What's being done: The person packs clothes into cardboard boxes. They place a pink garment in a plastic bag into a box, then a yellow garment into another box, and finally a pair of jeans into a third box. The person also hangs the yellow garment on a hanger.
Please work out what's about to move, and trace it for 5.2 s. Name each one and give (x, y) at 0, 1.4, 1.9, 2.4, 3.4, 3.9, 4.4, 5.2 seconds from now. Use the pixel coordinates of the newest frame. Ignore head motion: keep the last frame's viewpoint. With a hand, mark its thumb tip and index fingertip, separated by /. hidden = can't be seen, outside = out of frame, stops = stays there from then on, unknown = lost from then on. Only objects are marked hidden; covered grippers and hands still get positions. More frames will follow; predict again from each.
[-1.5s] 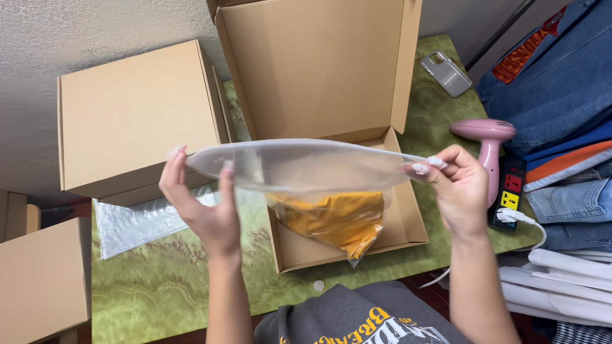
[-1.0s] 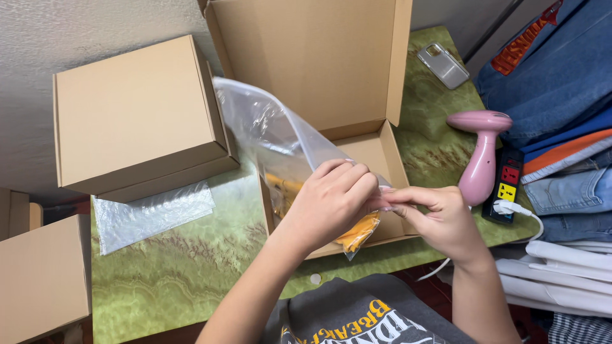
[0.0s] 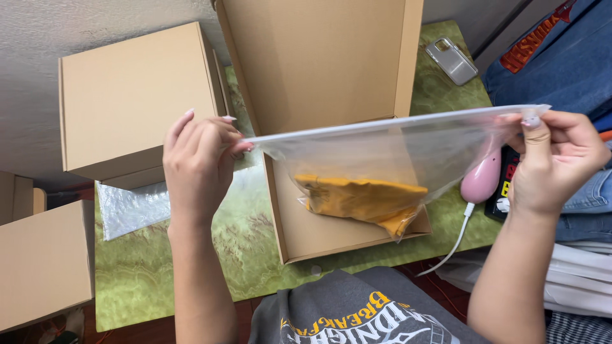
clear plastic zip bag: (382, 162) (362, 171) (422, 153) (445, 194) (239, 252) (230, 248) (232, 243) (230, 265)
yellow T-shirt: (361, 201) (357, 201) (331, 143) (381, 158) (451, 170) (475, 163) stops
brown cardboard mailer box: (335, 143) (335, 143) (335, 143) (335, 143) (335, 143) (329, 139) (367, 183) (371, 184)
left hand: (254, 140)/(237, 144) (325, 133)/(329, 135) (458, 124)/(493, 95) (344, 160)/(329, 143) (136, 300)/(146, 299) (151, 325)/(162, 319) (194, 286)/(168, 287) (285, 236)/(277, 219)
right hand: (524, 112)/(530, 119) (377, 178)/(379, 178) (408, 143)/(405, 133) (398, 136)/(382, 137) (430, 95)/(442, 79) (427, 55)/(438, 40) (493, 141)/(506, 124) (452, 213)/(448, 206)

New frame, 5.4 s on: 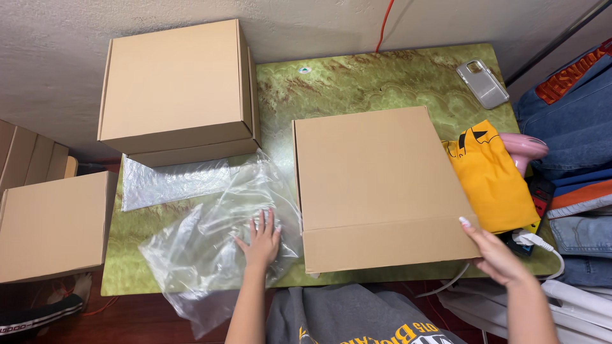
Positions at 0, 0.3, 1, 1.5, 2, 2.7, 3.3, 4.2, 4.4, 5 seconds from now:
clear plastic zip bag: (228, 241) (218, 244) (212, 249) (212, 249) (212, 249) (212, 249) (212, 249) (212, 249) (211, 253) (296, 194)
brown cardboard mailer box: (378, 186) (382, 187) (372, 180) (372, 180) (373, 179) (376, 174) (376, 170) (379, 150) (392, 146) (414, 119)
left hand: (278, 226)/(270, 209) (264, 227)/(252, 206) (327, 237)/(303, 227) (320, 235)/(302, 220) (319, 231)/(303, 215) (317, 227)/(300, 210) (317, 225)/(305, 206) (320, 208)/(309, 189) (314, 233)/(278, 210) (376, 180)/(365, 170)
right hand: (465, 223)/(456, 222) (476, 217)/(466, 217) (444, 222)/(436, 224) (441, 220)/(441, 215) (438, 220)/(433, 218) (439, 217)/(432, 215) (436, 216)/(430, 215) (453, 185)/(461, 196) (467, 182)/(466, 189) (528, 212)/(511, 187)

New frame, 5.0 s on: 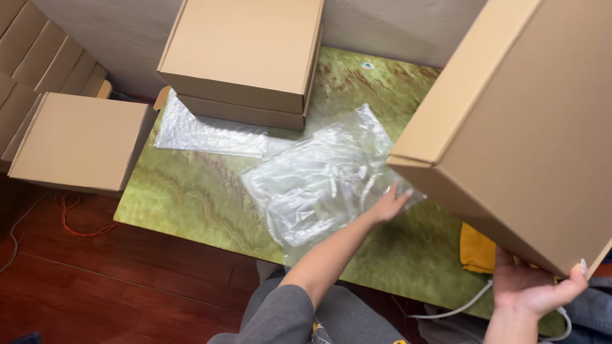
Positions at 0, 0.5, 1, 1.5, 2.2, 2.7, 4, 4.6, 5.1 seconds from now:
clear plastic zip bag: (325, 182) (305, 193) stops
brown cardboard mailer box: (521, 134) (318, 91) (2, 50) (45, 24) (130, 51) (151, 83) (164, 91) (163, 90) (176, 98)
left hand: (411, 191)/(399, 179) (138, 182)/(181, 154) outside/(35, 121) outside (88, 80)/(92, 84) (116, 101)/(118, 96) (147, 111)/(149, 119) (150, 115)/(155, 120) (144, 113)/(142, 112)
right hand: (572, 265)/(554, 237) (375, 193)/(381, 176) (92, 124)/(128, 103) (104, 45)/(134, 64) (149, 76)/(173, 79) (172, 102)/(187, 100) (182, 114)/(181, 124) (180, 110)/(190, 115) (192, 124)/(203, 123)

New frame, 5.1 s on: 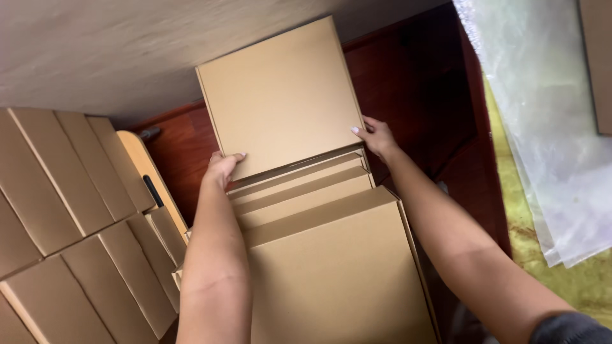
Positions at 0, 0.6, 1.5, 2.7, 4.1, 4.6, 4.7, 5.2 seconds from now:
brown cardboard mailer box: (280, 100) (269, 104) (432, 156) hidden hidden hidden hidden hidden
left hand: (249, 156)/(234, 154) (237, 162)/(219, 150) (440, 229)/(393, 158) outside unknown
right hand: (346, 127)/(351, 112) (339, 110)/(346, 108) outside outside unknown

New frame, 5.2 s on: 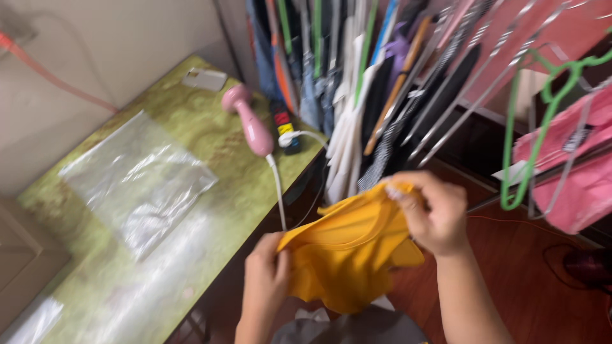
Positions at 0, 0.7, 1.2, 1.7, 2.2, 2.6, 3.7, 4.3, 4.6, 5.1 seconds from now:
yellow T-shirt: (346, 248) (341, 208) (326, 235) (310, 228) (280, 232) (281, 261) (352, 243) (367, 264) (402, 255) (421, 269)
silver metal hanger: (488, 91) (483, 87) (507, 154) (428, 243) (392, 238) (338, 239) (294, 271) (359, 247) (429, 229) (510, 281)
left hand: (283, 251)/(293, 245) (329, 211)/(327, 227) (312, 208)/(300, 225) (301, 180)/(286, 204) (288, 210)/(276, 221) (314, 233)/(306, 237) (258, 291)/(261, 294) (339, 264)/(330, 242) (295, 245)/(302, 241) (352, 198)/(343, 206)
right hand: (395, 188)/(391, 184) (460, 98)/(455, 92) (504, 167)/(486, 162) (516, 297)/(486, 290) (475, 255)/(450, 252) (395, 231)/(381, 230) (485, 187)/(458, 197) (371, 241)/(389, 236) (450, 229)/(455, 227) (527, 312)/(504, 291)

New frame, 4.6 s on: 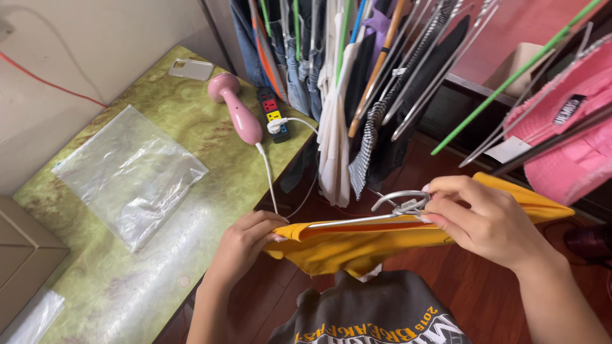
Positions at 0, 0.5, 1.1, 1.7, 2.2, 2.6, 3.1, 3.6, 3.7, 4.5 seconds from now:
clear plastic zip bag: (130, 177) (130, 177) (130, 177) (130, 177) (130, 177) (130, 177) (130, 177) (125, 175) (135, 170) (142, 149)
yellow T-shirt: (382, 239) (406, 253) (432, 231) (439, 131) (443, 138) (422, 170) (422, 170) hidden hidden hidden
silver metal hanger: (402, 212) (483, 266) (440, 205) (497, 47) (499, 47) hidden hidden hidden hidden hidden
left hand: (278, 232)/(285, 228) (337, 184)/(330, 193) (475, 118)/(469, 103) (493, 71)/(485, 57) (472, 105)/(469, 69) (290, 123)/(291, 100) (57, 310)/(66, 285) (85, 306)/(95, 293) (91, 295)/(101, 283) (176, 215)/(130, 185)
right hand: (430, 212)/(435, 209) (511, 293)/(490, 273) (439, 220)/(426, 203) (495, 55)/(499, 37) (490, 60)/(497, 47) (409, 58)/(436, 12) (183, 198)/(176, 166) (180, 219)/(174, 196) (180, 194)/(186, 173) (190, 165)/(191, 144)

